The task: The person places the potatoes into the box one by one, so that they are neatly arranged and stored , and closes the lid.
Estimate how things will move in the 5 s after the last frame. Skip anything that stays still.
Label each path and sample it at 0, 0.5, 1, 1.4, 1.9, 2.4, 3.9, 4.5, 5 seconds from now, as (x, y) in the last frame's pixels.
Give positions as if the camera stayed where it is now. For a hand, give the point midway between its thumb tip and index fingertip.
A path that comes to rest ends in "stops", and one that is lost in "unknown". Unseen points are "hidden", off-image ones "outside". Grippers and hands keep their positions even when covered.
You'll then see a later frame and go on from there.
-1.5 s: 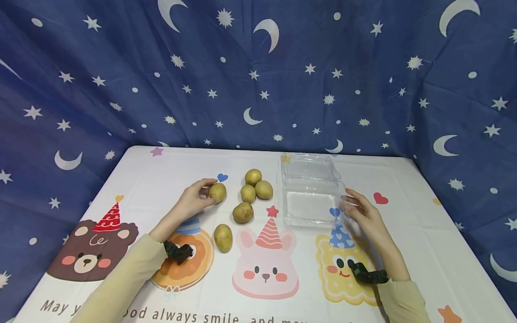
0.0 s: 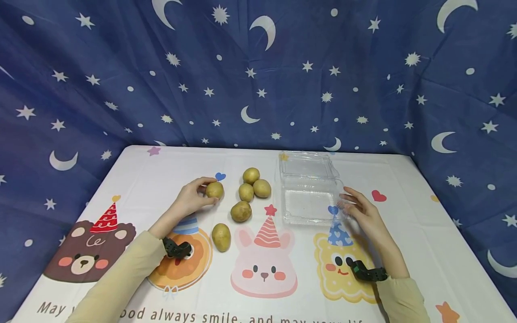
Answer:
round yellow potato: (215, 191) (219, 186) (227, 182) (239, 180) (253, 176) (270, 176) (320, 192) (326, 195) (327, 200)
left hand: (216, 190) (220, 185) (229, 182) (241, 179) (255, 177) (271, 178) (321, 192) (327, 196) (328, 201)

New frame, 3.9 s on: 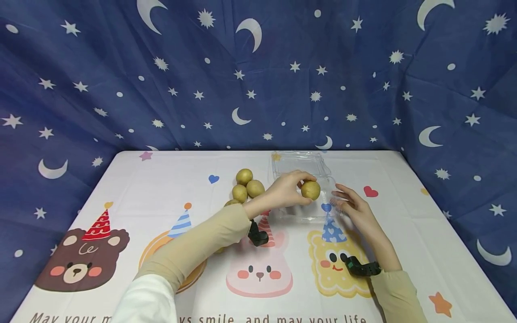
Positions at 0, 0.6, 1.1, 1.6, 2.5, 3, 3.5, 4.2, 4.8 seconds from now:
round yellow potato: (311, 190) (317, 193) stops
left hand: (312, 190) (319, 193) (320, 199) (323, 198) (321, 195) (318, 194) (311, 196) (303, 199) (294, 203)

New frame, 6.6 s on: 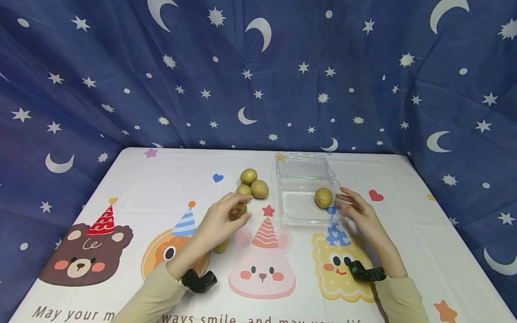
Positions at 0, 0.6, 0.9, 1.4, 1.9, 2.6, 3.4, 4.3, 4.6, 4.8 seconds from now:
left hand: (251, 207) (238, 209) (232, 213) (228, 220) (226, 226) (223, 237) (223, 238) (223, 241) stops

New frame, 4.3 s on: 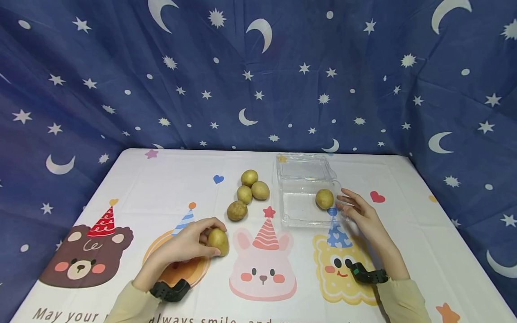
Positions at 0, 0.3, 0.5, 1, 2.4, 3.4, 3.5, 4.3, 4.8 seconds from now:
oblong yellow potato: (218, 241) (220, 242) (223, 242) (235, 237) (270, 223) (289, 203) (291, 202) (305, 191) (308, 190)
left hand: (223, 243) (225, 243) (227, 242) (239, 237) (273, 224) (292, 204) (294, 202) (308, 191) (312, 190)

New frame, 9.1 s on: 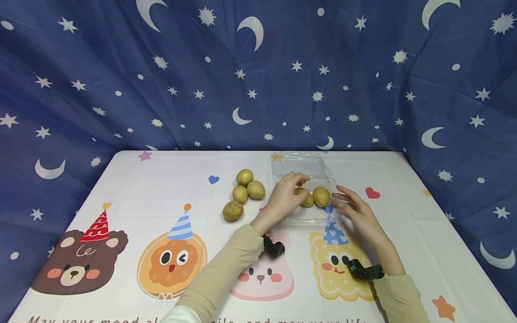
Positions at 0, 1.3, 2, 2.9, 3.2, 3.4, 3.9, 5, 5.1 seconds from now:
left hand: (307, 185) (292, 188) (279, 192) (254, 195) (246, 195) (244, 195) (237, 197) (235, 208) (234, 208)

